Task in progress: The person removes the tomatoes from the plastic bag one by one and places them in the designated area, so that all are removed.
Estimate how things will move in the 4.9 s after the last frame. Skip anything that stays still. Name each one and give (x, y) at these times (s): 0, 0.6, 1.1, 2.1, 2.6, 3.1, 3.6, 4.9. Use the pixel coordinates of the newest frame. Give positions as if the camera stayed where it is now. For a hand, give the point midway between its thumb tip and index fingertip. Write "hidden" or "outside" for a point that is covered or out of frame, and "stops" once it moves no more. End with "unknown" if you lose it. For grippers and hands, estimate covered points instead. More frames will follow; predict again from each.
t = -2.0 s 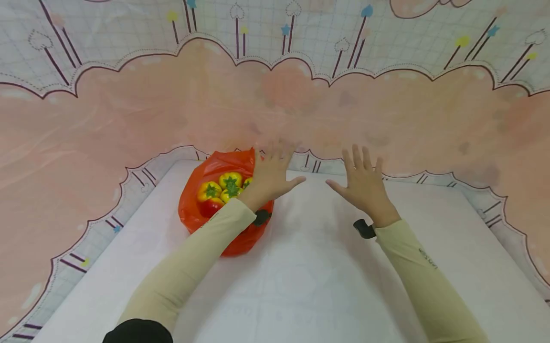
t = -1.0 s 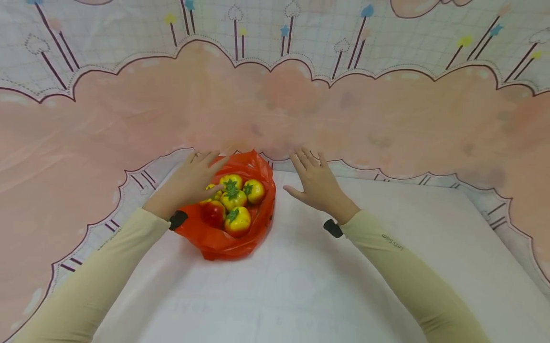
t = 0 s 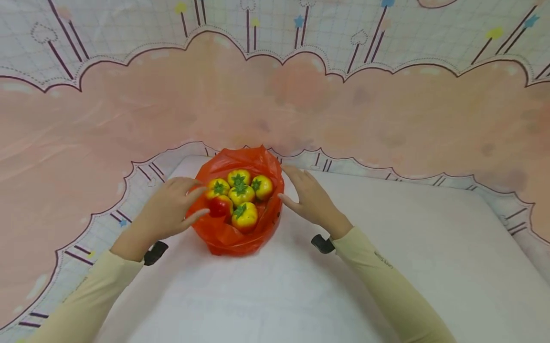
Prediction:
left hand: (203, 200) (202, 202) (203, 197) (219, 201) (218, 206) (190, 182) (192, 189) (207, 220)
right hand: (273, 182) (259, 188) (248, 194) (240, 209) (240, 209) (241, 209) (241, 209) (243, 218)

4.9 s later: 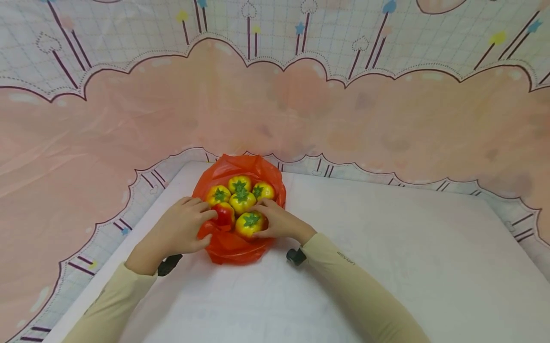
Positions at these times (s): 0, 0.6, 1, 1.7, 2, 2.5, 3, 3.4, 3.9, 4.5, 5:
yellow-red tomato: (249, 225) (249, 224) (249, 224) (249, 223) (249, 224) (249, 223) (251, 223) (254, 220) (255, 220) (255, 215) (265, 206)
left hand: (208, 226) (206, 215) (216, 210) (220, 228) (220, 227) (217, 227) (216, 225) (217, 219) (221, 221) stops
right hand: (244, 224) (247, 218) (247, 220) (247, 220) (247, 220) (247, 221) (249, 221) (249, 218) (249, 221) (249, 215) (261, 207)

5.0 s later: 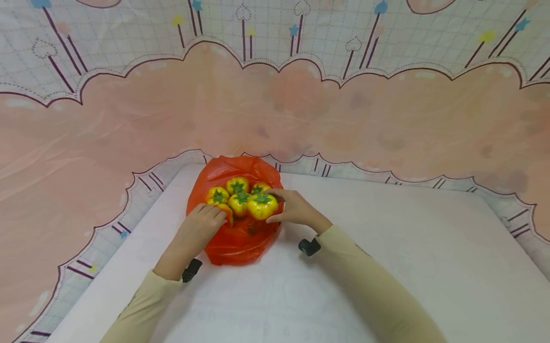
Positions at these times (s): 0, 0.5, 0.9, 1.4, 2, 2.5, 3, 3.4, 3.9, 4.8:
yellow-red tomato: (262, 206) (277, 198) (292, 194) (309, 189) (339, 182) (358, 179) (365, 179) (373, 183) (375, 187) (392, 188)
left hand: (220, 220) (211, 215) (206, 220) (205, 231) (207, 237) (212, 237) stops
right hand: (259, 207) (275, 199) (289, 194) (307, 189) (338, 184) (356, 180) (364, 180) (370, 182) (374, 187) (391, 191)

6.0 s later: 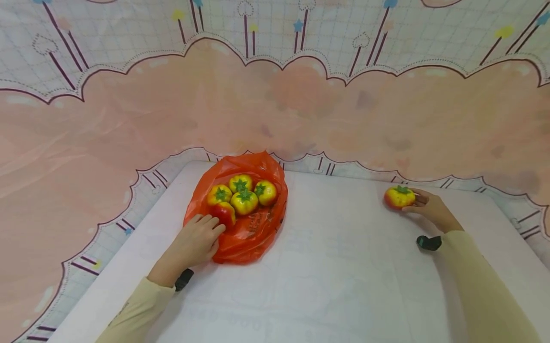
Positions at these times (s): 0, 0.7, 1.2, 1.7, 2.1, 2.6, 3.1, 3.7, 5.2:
left hand: (218, 236) (224, 233) (221, 226) (225, 222) (227, 219) (230, 217) stops
right hand: (398, 198) (400, 193) (401, 180) (358, 165) (307, 173) (268, 182) (255, 184) (259, 185) (265, 191)

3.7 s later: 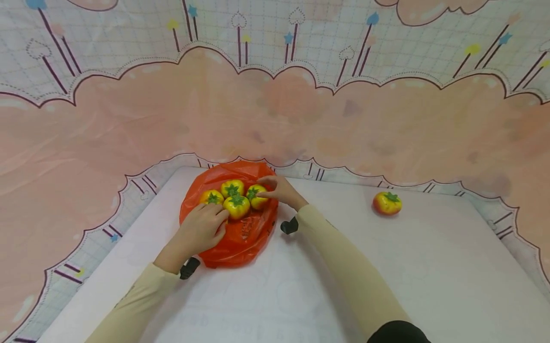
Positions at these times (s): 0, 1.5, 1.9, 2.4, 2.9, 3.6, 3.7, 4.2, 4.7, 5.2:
left hand: (223, 221) (223, 219) (215, 220) (209, 219) (206, 228) (215, 240) (215, 242) (207, 239) (210, 242) (212, 241)
right hand: (250, 189) (257, 195) (257, 195) (258, 197) stops

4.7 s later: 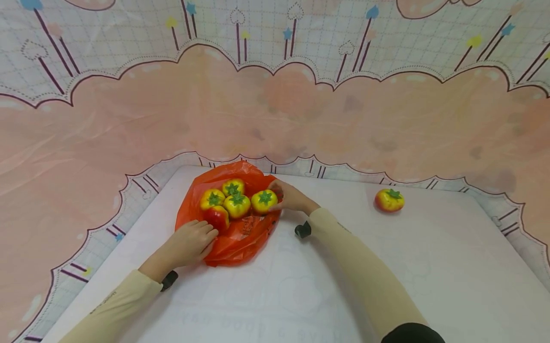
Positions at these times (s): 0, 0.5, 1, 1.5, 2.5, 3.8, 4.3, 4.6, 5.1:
yellow-red tomato: (265, 201) (264, 201) (264, 195) (265, 189) (274, 179) (309, 181) (332, 178) (347, 180) (369, 179)
right hand: (262, 200) (261, 200) (260, 194) (261, 190) (270, 180) (307, 182) (329, 179) (344, 180) (365, 179)

